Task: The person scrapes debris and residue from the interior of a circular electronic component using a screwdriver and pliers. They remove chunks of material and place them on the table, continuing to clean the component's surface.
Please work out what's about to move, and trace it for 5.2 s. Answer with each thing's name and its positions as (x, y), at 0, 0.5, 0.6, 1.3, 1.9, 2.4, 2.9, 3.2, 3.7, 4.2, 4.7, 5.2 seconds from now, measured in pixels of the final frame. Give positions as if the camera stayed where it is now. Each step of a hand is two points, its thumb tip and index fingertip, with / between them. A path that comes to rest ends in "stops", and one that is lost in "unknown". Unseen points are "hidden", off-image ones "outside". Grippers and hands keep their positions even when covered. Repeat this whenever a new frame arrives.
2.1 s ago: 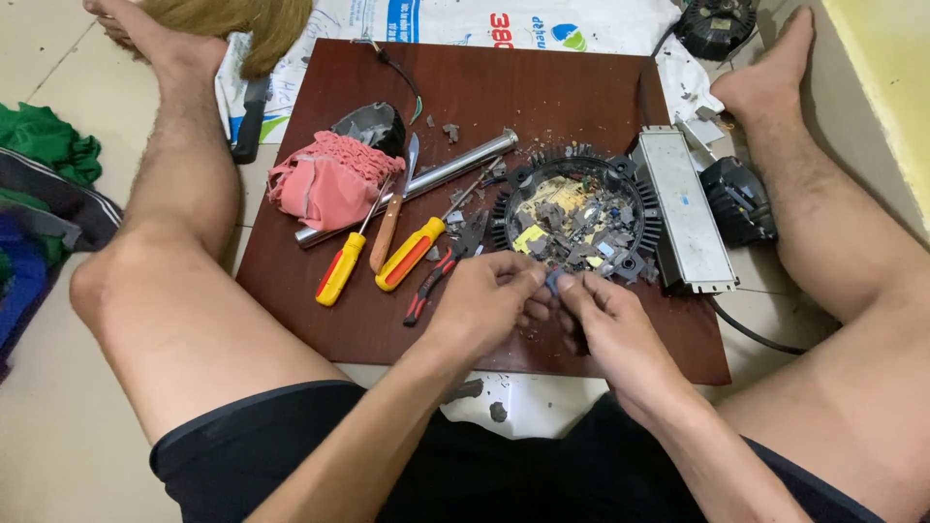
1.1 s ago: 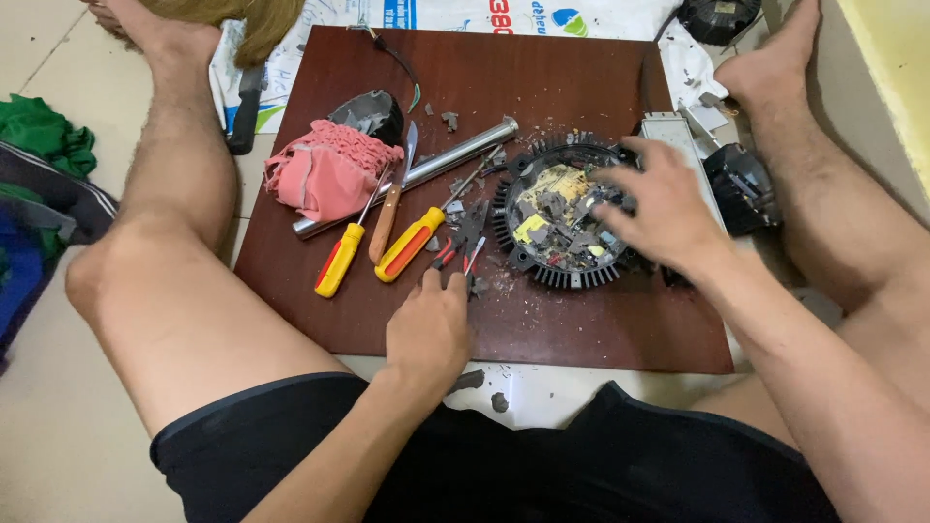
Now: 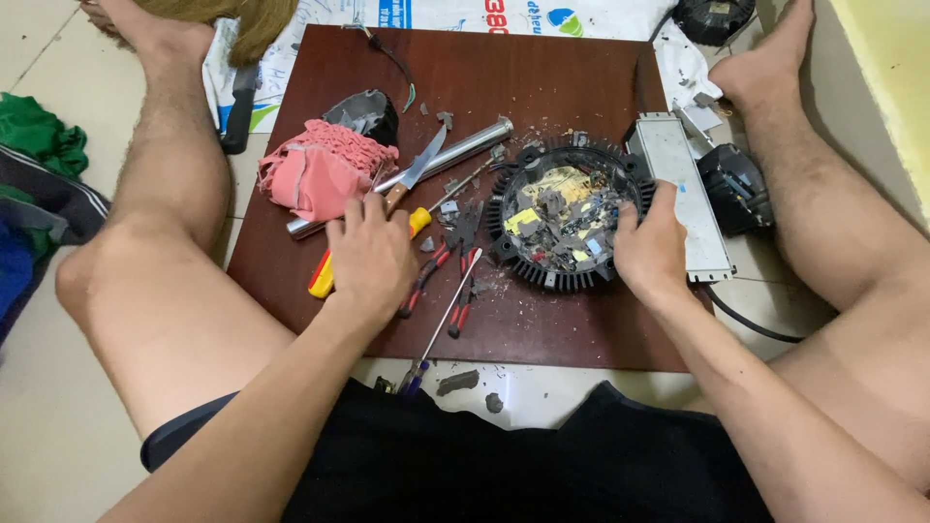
round black finned housing: (568, 215) (571, 216) (569, 216) (570, 215) (579, 215) (577, 216) (572, 232) (570, 241) (564, 234) (574, 240) stops
red and black pliers: (452, 264) (479, 260) (478, 259) (460, 230) (477, 206) (498, 218) (516, 229) (518, 239) (487, 200) (555, 169) (547, 207) (500, 212)
knife with wooden handle: (407, 180) (424, 201) stops
left hand: (405, 238)/(398, 228) (474, 275)/(444, 264) (481, 289)/(441, 264) (440, 237)/(422, 242) (510, 243)/(496, 234) (528, 241)/(509, 246) (489, 241)/(488, 241) (492, 253)/(488, 254) (487, 212)/(477, 212) (532, 224)/(530, 201) (499, 236)/(479, 252) (519, 266)/(499, 253)
right hand: (631, 204)/(649, 187) (631, 206)/(653, 189) (633, 205)/(654, 186) (632, 203)/(653, 185) (631, 199)/(643, 184) (628, 197)/(638, 184) (615, 198)/(620, 189) (613, 204)/(615, 184) (617, 205)/(623, 192) (622, 210)/(627, 198) (627, 213)/(633, 193) (630, 214)/(638, 194)

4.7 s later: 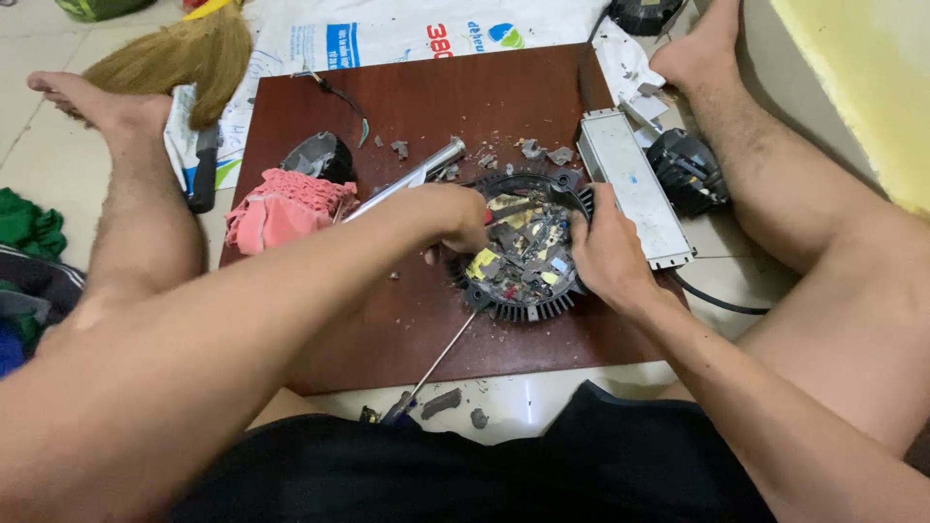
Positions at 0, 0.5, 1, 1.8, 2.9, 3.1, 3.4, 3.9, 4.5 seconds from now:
round black finned housing: (526, 243) (531, 244) (540, 221) (540, 207) (569, 209) (572, 212) (550, 217) (544, 226) (549, 215)
red and black pliers: (487, 216) (438, 227) (386, 239) (350, 303) stops
long screwdriver with purple handle: (434, 366) (434, 366) (434, 366) (419, 346) (483, 262) (489, 266) (484, 265) (471, 280) hidden
left hand: (464, 248)/(444, 266) (481, 276)/(465, 265) (415, 252)/(386, 254) (400, 373)/(403, 354) (485, 301)/(502, 276) (487, 301)/(505, 288) (482, 305)/(496, 287) (467, 334)/(481, 301) (512, 337)/(518, 316)
right hand: (582, 211)/(589, 190) (586, 211)/(594, 191) (599, 204)/(618, 185) (552, 204)/(568, 195) (626, 211)/(661, 203) (630, 213)/(654, 199) (607, 221)/(634, 176) (599, 244)/(628, 185) (600, 254)/(636, 190)

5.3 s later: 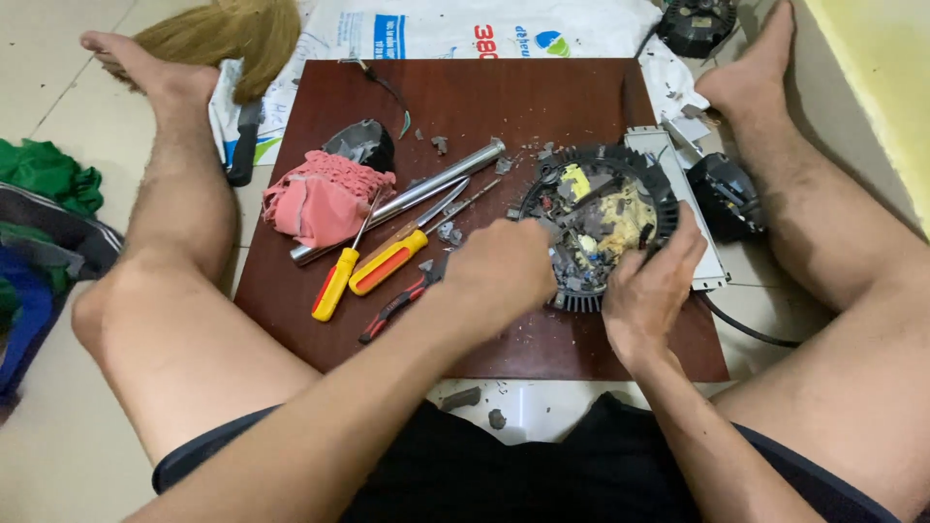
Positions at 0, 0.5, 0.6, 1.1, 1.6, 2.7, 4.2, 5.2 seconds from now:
round black finned housing: (597, 225) (588, 231) (586, 233) (575, 240) (570, 230) (568, 241) (576, 225) (570, 240)
long screwdriver with purple handle: hidden hidden hidden (529, 263) hidden (523, 269) (546, 280) (539, 236)
left hand: (535, 267)/(538, 265) (495, 247)/(524, 249) (494, 243)/(522, 244) (483, 271)/(516, 270) (568, 299)/(567, 314) (498, 291)/(502, 298) (532, 323)/(540, 298) (504, 228)/(490, 235)
right hand: (648, 261)/(683, 193) (644, 252)/(670, 188) (642, 250)/(666, 185) (634, 243)/(642, 180) (635, 241)/(640, 179) (629, 241)/(647, 186) (639, 233)/(663, 183) (606, 235)/(642, 173)

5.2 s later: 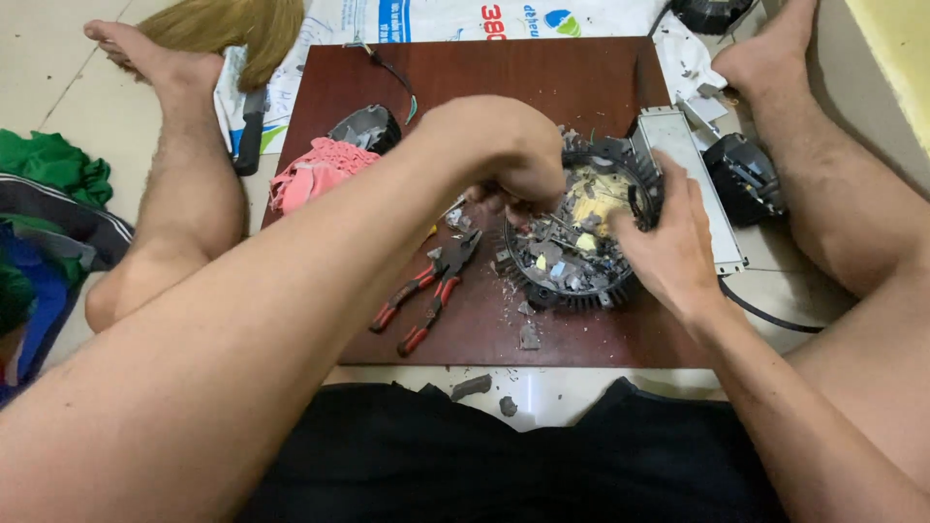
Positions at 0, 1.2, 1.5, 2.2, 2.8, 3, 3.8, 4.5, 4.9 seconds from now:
round black finned housing: (581, 222) (561, 203) (553, 198) (561, 199) (566, 211) (571, 213) (570, 211) (576, 218) (578, 224)
long screwdriver with purple handle: (549, 218) (526, 257) (529, 244) (521, 246) (518, 230) (522, 216) (530, 221) (537, 225) hidden
left hand: (512, 209)/(499, 217) (501, 305)/(525, 273) (502, 296)/(516, 264) (497, 278)/(521, 274) (490, 242)/(507, 231) (497, 216)/(502, 241) (532, 269)/(535, 280) (511, 235)/(527, 239) (545, 225)/(541, 251)
right hand: (619, 216)/(657, 151) (572, 198)/(651, 205) (564, 182)/(647, 195) (572, 200)/(652, 189) (578, 208)/(646, 186) (574, 210)/(646, 186) (566, 212)/(637, 178) (564, 211)/(633, 176) (584, 209)/(636, 171)

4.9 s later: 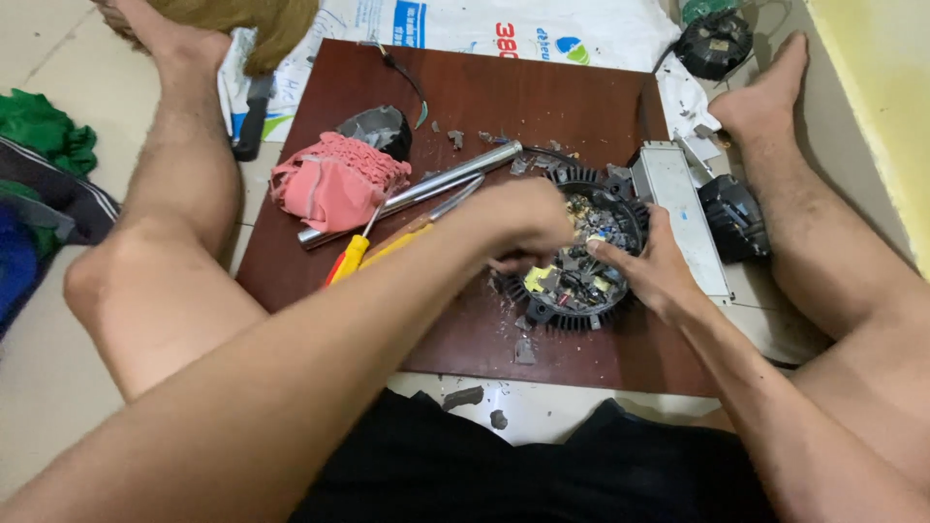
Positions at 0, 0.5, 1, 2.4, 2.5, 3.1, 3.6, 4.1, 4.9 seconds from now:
long screwdriver with purple handle: hidden hidden hidden hidden hidden (555, 239) (568, 228) (571, 237) (546, 267)
left hand: (547, 246)/(541, 271) (577, 306)/(577, 302) (550, 284)/(558, 278) (578, 229)/(576, 232) (573, 242)/(574, 242) (539, 250)/(544, 240) (539, 245)/(543, 251) (549, 256)/(547, 264) (521, 286)/(533, 274)
right hand: (583, 234)/(631, 203) (579, 237)/(633, 204) (580, 235)/(636, 207) (588, 229)/(636, 195) (588, 229)/(634, 193) (580, 236)/(629, 196) (576, 246)/(619, 197) (575, 245)/(619, 197) (629, 251)/(651, 226)

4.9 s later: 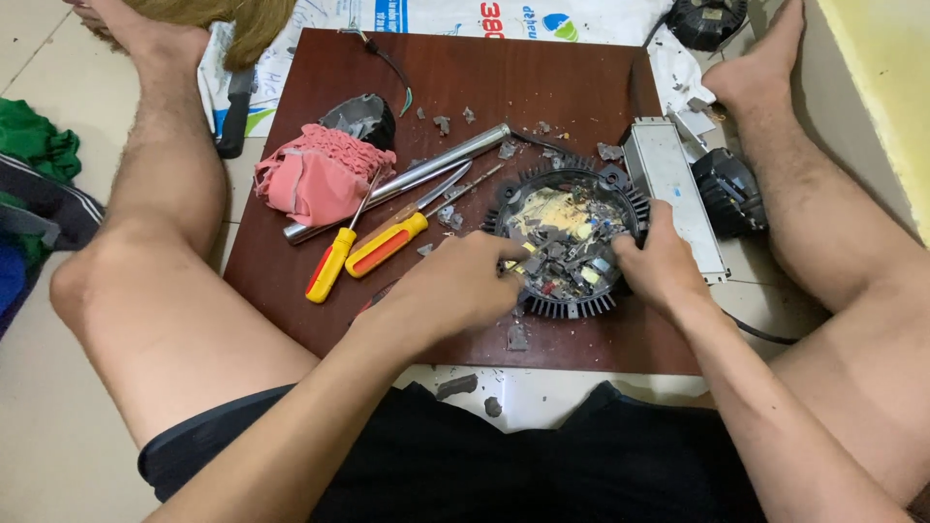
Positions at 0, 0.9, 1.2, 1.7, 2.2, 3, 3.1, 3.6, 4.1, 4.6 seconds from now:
round black finned housing: (568, 237) (576, 238) (570, 235) (572, 237) (576, 241) (585, 237) (583, 238) (579, 231) (603, 216) (603, 220)
red and black pliers: (381, 295) (381, 295) (381, 295) (381, 295) (381, 295) (381, 295) (381, 295) (381, 295) (381, 295) (445, 267)
long screwdriver with purple handle: (533, 254) hidden hidden (552, 265) (562, 270) (559, 266) (559, 266) (557, 264) (413, 231) (414, 247)
left hand: (508, 275)/(522, 262) (537, 277)/(532, 272) (621, 263)/(614, 284) (520, 300)/(535, 281) (537, 290)/(549, 290) (536, 245)/(540, 253) (530, 248)/(535, 256) (515, 297)/(532, 295) (405, 292)/(404, 244) (423, 288)/(411, 269)
right hand: (622, 233)/(645, 206) (621, 237)/(640, 220) (615, 244)/(635, 210) (625, 235)/(644, 219) (628, 241)/(651, 223) (629, 238)/(651, 219) (630, 242)/(651, 224) (632, 239)/(660, 224) (639, 230)/(683, 237) (671, 216)/(684, 228)

